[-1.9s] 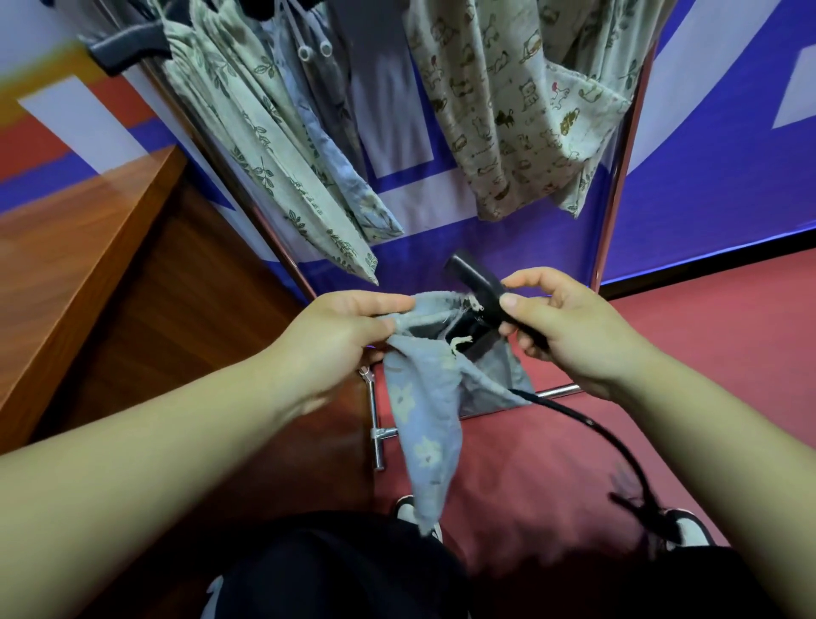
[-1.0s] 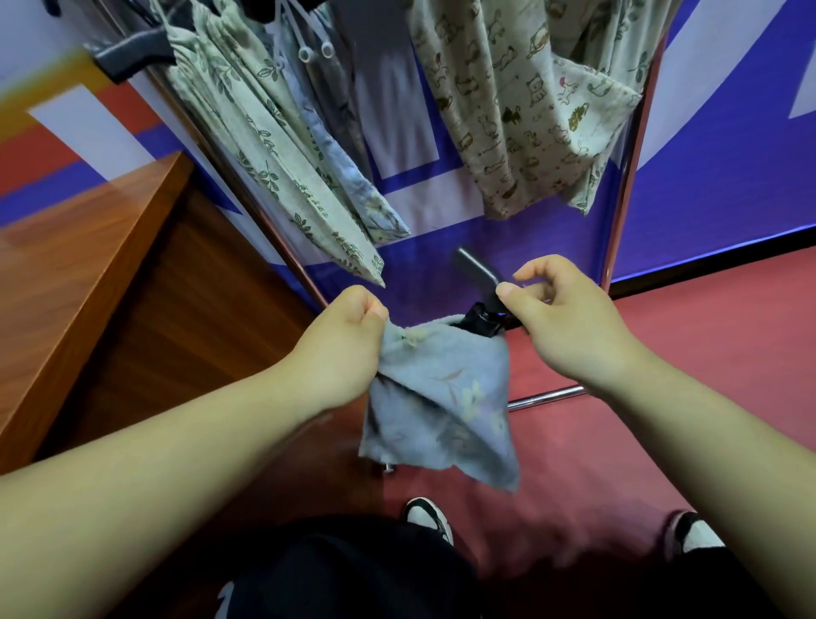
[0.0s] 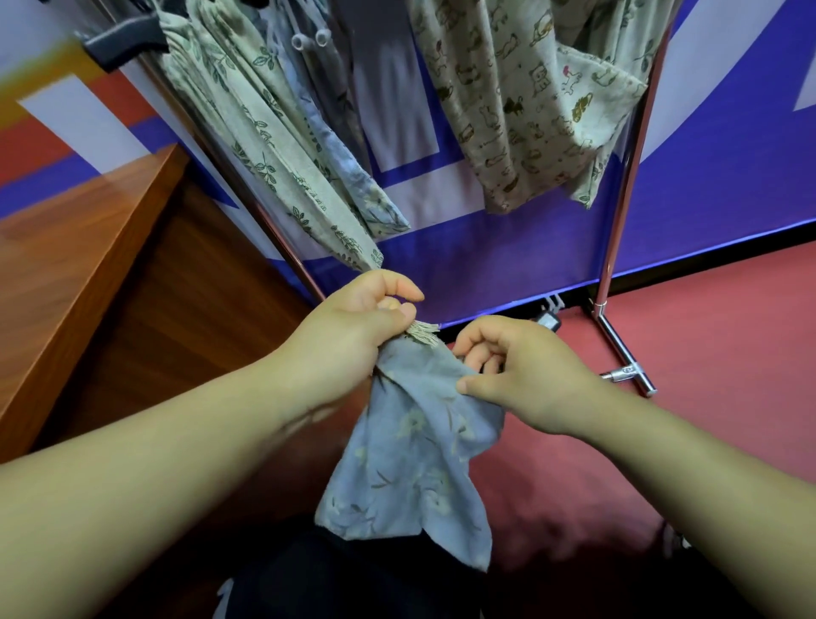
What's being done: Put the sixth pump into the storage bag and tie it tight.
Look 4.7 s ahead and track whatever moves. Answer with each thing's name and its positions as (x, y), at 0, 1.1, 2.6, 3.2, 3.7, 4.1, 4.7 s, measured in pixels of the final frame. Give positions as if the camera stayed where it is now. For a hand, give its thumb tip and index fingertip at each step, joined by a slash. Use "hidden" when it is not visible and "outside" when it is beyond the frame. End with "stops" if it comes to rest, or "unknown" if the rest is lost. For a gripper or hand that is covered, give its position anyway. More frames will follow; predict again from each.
light blue floral drawstring bag: (411, 440) (396, 436) (396, 476) (387, 420) (390, 453) (411, 459) (409, 467)
black hand pump with hose: (453, 347) (495, 411) (515, 445) (493, 370) (477, 318) (487, 298) (480, 310)
left hand: (415, 310)/(424, 302) (421, 305)/(431, 309) (439, 413)/(433, 417) (418, 363)/(430, 364) (423, 372)/(437, 369) (439, 396)/(441, 388) (417, 400)/(406, 404)
right hand: (457, 391)/(455, 362) (489, 437)/(479, 404) (480, 435)/(463, 388) (475, 359)/(486, 318) (456, 404)/(454, 379) (464, 382)/(464, 351) (457, 381)/(440, 380)

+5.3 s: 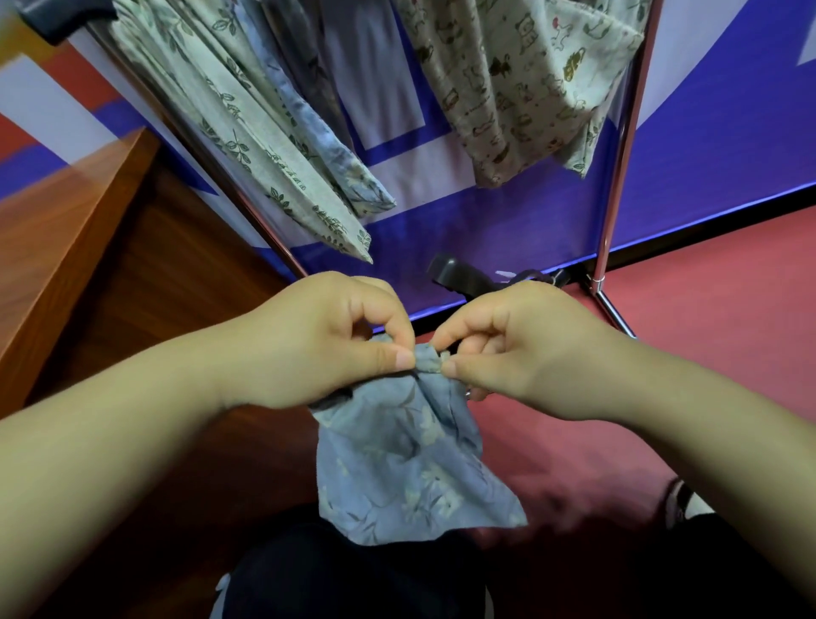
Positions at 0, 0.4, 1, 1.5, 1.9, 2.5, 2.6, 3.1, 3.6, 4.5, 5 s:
light blue floral drawstring bag: (405, 453) (411, 464) (421, 427) (405, 428) (424, 402) (433, 389) (427, 387) (418, 426) (436, 401) (456, 401) (447, 364)
black hand pump with hose: (474, 281) (477, 290) (441, 300) (437, 296) (446, 270) (613, 287) (607, 300) (430, 376) (432, 364) hidden hidden
left hand: (423, 358)/(415, 358) (425, 376)/(424, 374) (423, 357)/(412, 355) (406, 288)/(386, 319) (345, 327)/(358, 291) (396, 321)/(376, 278) (409, 322)/(387, 272) (414, 334)/(410, 281) (417, 329)/(407, 336) (455, 343)/(431, 321) (396, 314)/(372, 321)
right hand: (446, 364)/(432, 353) (452, 376)/(457, 387) (470, 308)/(474, 318) (455, 332)/(466, 339) (461, 297)/(468, 300) (448, 312)/(445, 304) (433, 322)/(436, 305) (417, 329)/(438, 332) (426, 319)/(437, 325) (448, 269)/(455, 276) (479, 262)/(487, 272)

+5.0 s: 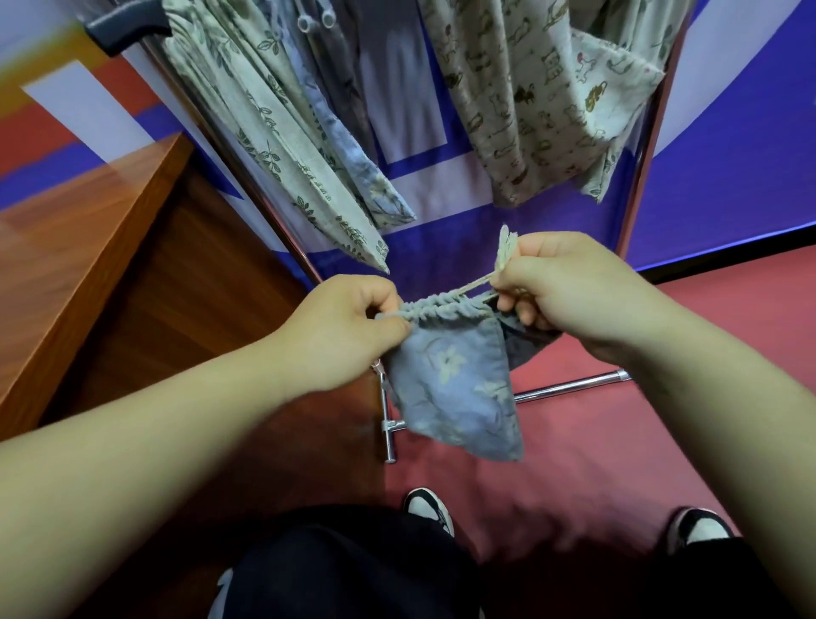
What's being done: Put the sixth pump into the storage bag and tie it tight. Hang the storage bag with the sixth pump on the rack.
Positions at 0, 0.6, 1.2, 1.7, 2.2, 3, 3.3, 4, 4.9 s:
light blue floral drawstring bag: (459, 376) (430, 407) (445, 395) (438, 420) (419, 406) (405, 411) (407, 353) (365, 59) (291, 34)
black hand pump with hose: hidden (468, 346) (688, 325) (507, 349) (481, 292) (473, 320) (505, 244) outside outside
left hand: (412, 325)/(389, 331) (439, 343)/(427, 316) (424, 349)/(405, 341) (440, 339)/(439, 341) (427, 309)/(420, 324) (409, 272)/(408, 277) (386, 166)/(377, 175) outside outside
right hand: (495, 280)/(503, 290) (453, 304)/(455, 311) (465, 302)/(468, 311) (438, 304)/(443, 314) (446, 318)/(442, 289) (428, 285)/(445, 271) (421, 174)/(426, 154) unknown

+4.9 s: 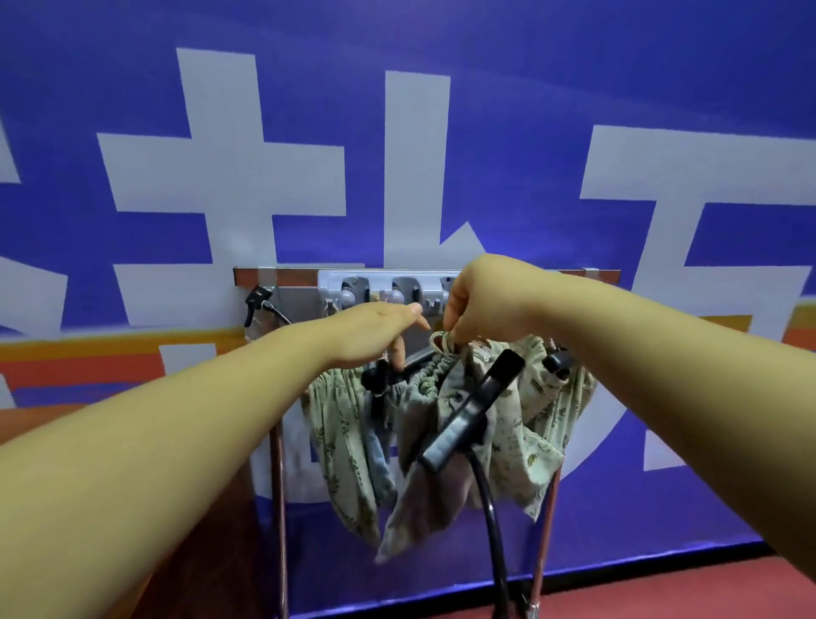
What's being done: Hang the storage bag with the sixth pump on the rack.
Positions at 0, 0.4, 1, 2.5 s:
light blue floral drawstring bag: (427, 453) (382, 457) (408, 431) (429, 423)
black hand pump with hose: (472, 415) (408, 394) (449, 362) (471, 369)
left hand: (416, 300)/(431, 328) (383, 308)/(386, 343) (422, 316)/(416, 324) (418, 327)/(413, 329)
right hand: (458, 332)/(450, 334) (406, 335)/(408, 330) (427, 309)/(428, 305) (445, 317)/(448, 307)

